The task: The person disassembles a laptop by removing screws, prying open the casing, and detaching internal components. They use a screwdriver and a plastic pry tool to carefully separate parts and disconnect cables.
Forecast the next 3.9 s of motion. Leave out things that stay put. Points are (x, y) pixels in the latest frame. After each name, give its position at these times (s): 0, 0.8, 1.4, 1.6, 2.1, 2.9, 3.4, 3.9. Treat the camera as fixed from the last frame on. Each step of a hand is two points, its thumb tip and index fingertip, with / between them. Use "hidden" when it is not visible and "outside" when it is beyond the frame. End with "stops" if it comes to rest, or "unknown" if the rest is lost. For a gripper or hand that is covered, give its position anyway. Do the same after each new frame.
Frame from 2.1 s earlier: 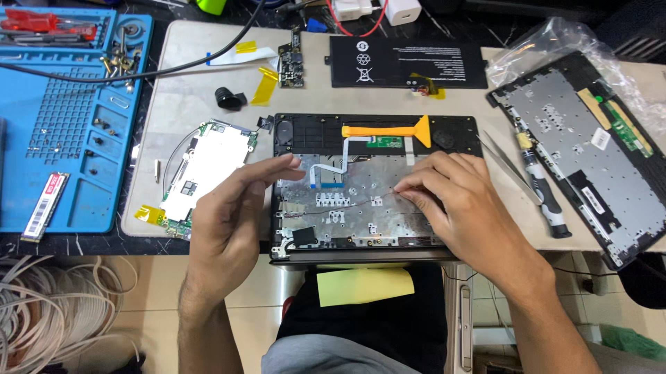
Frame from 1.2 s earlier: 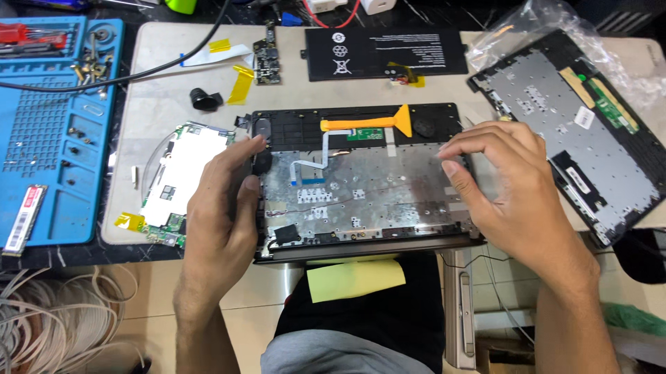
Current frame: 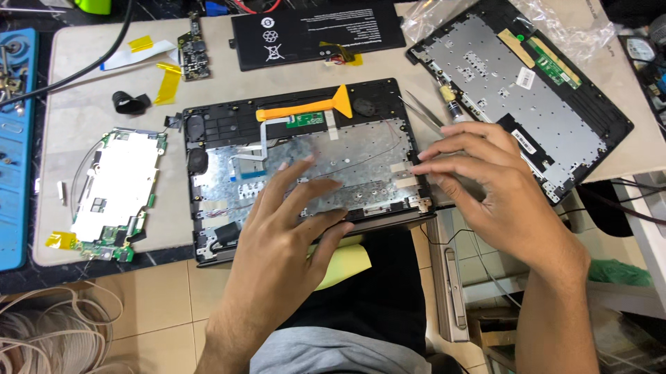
left hand: (352, 226)/(343, 217) (358, 216)/(352, 210) (374, 231)/(362, 217) (376, 240)/(360, 210) (381, 233)/(368, 208) (385, 225)/(375, 207) (386, 226)/(380, 207) (382, 220)/(377, 209)
right hand: (434, 186)/(415, 167) (462, 185)/(447, 171) (443, 186)/(429, 174) (437, 187)/(418, 179) (417, 193)/(399, 198) (408, 193)/(401, 197) (409, 191)/(398, 195) (429, 184)/(413, 196)

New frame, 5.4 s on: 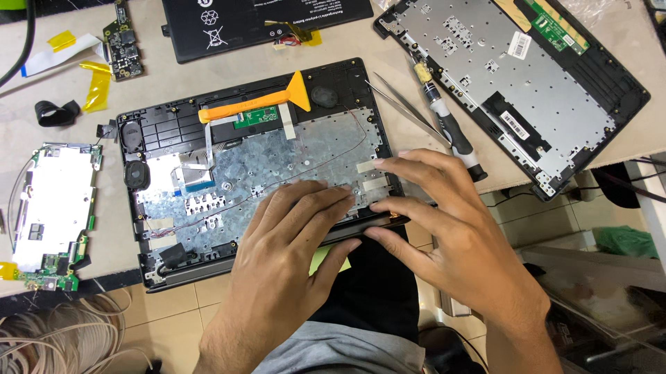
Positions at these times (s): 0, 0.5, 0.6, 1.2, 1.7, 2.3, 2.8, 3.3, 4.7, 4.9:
right hand: (367, 234)/(368, 207) (368, 238)/(370, 205) (369, 237)/(371, 207) (369, 242)/(373, 213) (369, 241)/(368, 212) (370, 240)/(373, 216) (370, 245)/(371, 216) (362, 220)/(382, 222) (364, 211)/(360, 211) (369, 211)/(361, 212)

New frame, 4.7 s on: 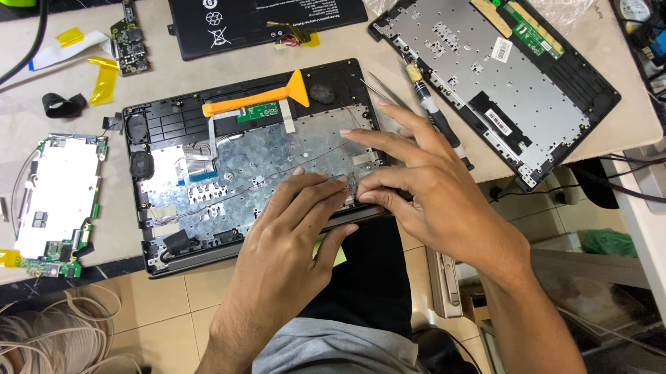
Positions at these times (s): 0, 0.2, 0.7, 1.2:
right hand: (359, 197)/(356, 197) (364, 197)/(357, 198) (360, 201)/(354, 196) (371, 201)/(369, 208)

